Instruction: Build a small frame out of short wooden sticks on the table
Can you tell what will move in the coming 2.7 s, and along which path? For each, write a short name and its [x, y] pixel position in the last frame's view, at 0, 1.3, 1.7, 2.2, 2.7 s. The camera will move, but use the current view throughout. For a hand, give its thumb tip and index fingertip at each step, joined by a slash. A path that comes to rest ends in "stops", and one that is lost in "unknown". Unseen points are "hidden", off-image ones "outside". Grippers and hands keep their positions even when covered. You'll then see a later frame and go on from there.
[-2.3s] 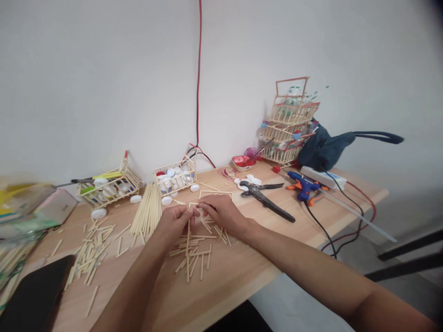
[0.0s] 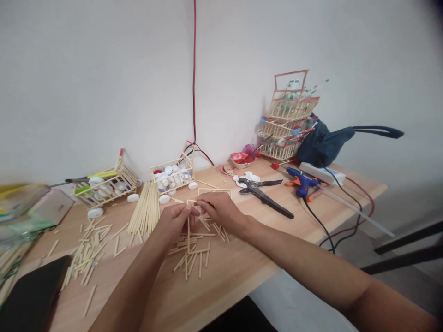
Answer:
left hand: [196, 205]/[200, 215] [194, 205]/[198, 216] [193, 206]/[197, 215] [192, 205]/[196, 214] [191, 201]/[190, 208]

